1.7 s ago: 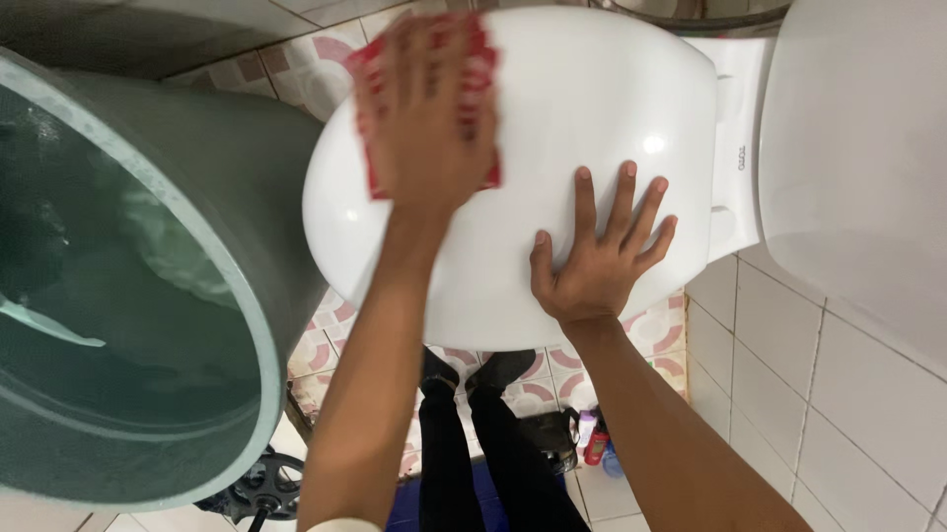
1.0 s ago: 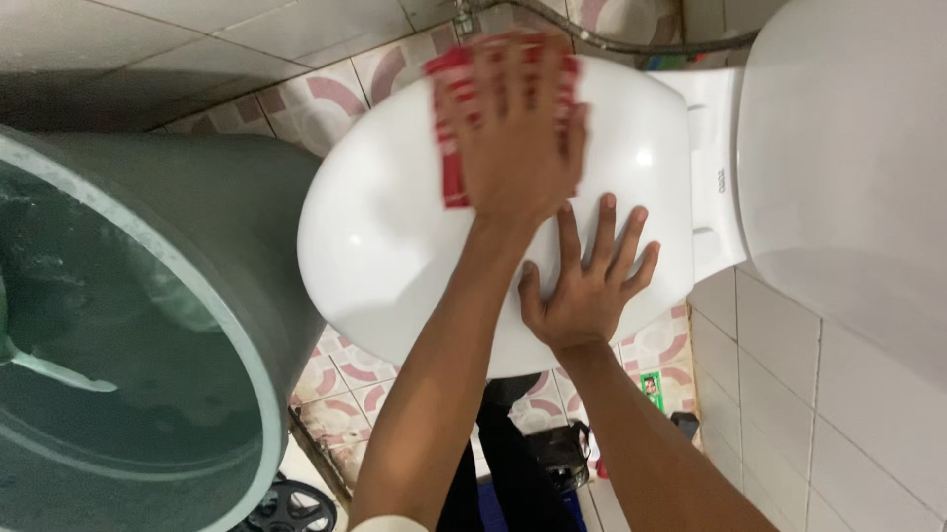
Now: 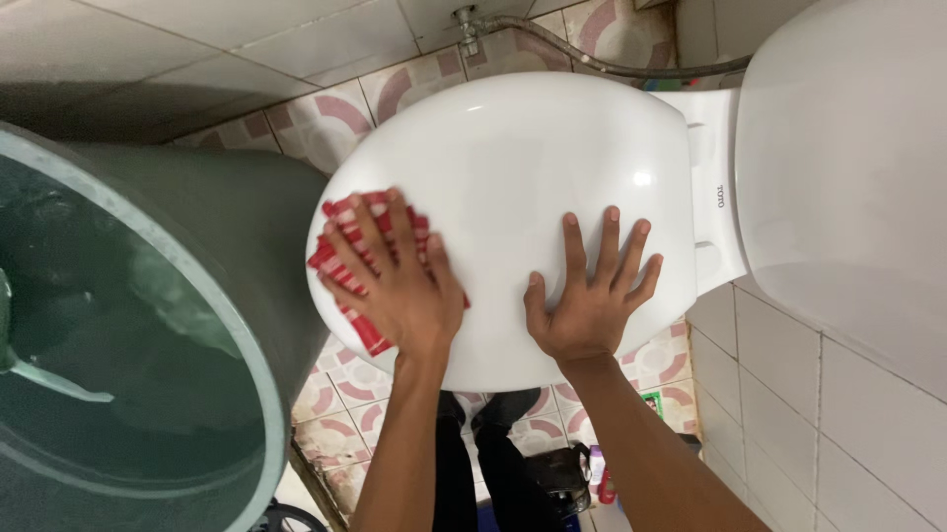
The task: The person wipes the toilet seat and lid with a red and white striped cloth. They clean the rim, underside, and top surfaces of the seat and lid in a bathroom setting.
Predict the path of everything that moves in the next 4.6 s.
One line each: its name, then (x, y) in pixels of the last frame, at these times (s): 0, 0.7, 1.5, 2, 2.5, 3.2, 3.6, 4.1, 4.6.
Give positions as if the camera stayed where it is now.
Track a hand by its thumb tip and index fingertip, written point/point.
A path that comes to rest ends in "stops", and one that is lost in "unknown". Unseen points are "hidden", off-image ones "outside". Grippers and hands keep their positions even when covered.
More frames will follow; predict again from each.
red and white striped cloth: (385, 270) (440, 167) (462, 170) (389, 211) (359, 284) (418, 183) (378, 283) (551, 110) (337, 224)
left hand: (432, 244)/(396, 201) (501, 158)/(479, 96) (524, 182)/(514, 121) (459, 189)/(415, 143) (418, 261)/(381, 219) (481, 179)/(459, 118) (427, 248)/(386, 211) (619, 116)/(624, 49) (391, 214)/(353, 168)

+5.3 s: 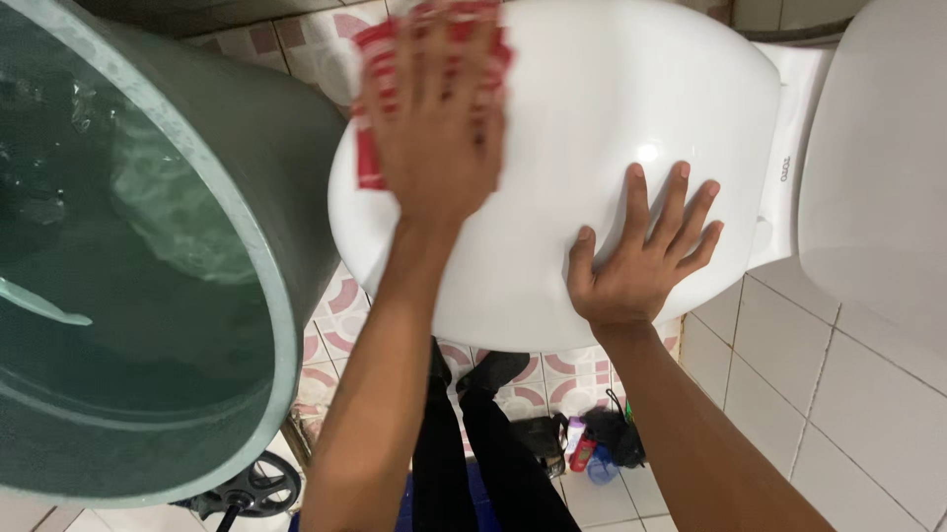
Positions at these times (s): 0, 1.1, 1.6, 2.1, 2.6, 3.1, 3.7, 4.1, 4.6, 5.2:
red and white striped cloth: (431, 93) (438, 189) (451, 130) (469, 149) (460, 118) (454, 129) (411, 163) (416, 150) (410, 145) (502, 165)
left hand: (496, 112)/(481, 43) (501, 197)/(490, 138) (523, 133)/(510, 71) (532, 165)/(539, 105) (530, 132)/(536, 65) (524, 150)/(520, 87) (478, 154)/(453, 93) (480, 134)/(446, 75) (480, 137)/(451, 77) (565, 197)/(580, 143)
right hand: (590, 229)/(641, 172) (590, 222)/(641, 164) (598, 218)/(649, 160) (601, 216)/(651, 157) (606, 217)/(653, 158) (603, 219)/(652, 157) (599, 220)/(650, 162) (601, 216)/(649, 158) stops

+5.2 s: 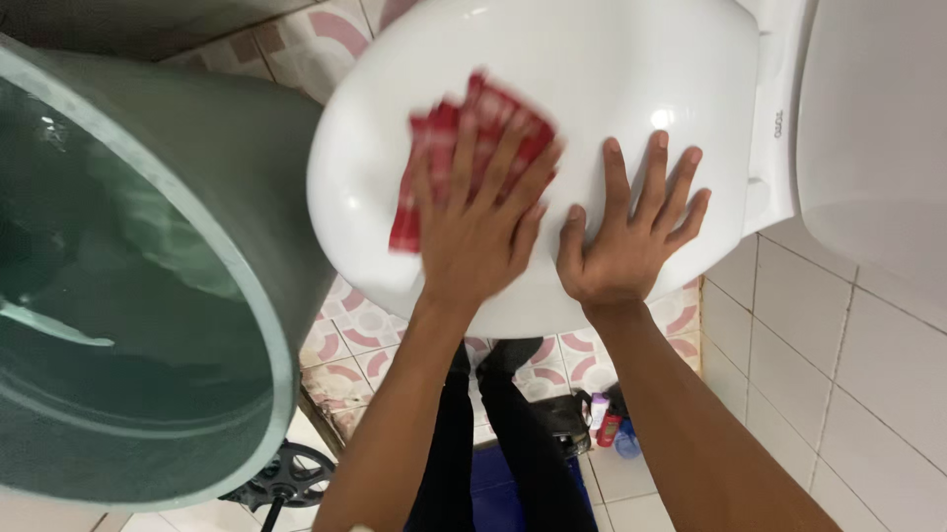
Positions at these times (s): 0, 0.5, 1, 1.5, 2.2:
red and white striped cloth: (471, 166) (480, 70) (364, 156) (340, 210) (405, 198)
left hand: (537, 192)/(546, 137) (553, 82)/(551, 9) (436, 152)/(409, 88) (408, 189)/(371, 135) (474, 212)/(463, 152)

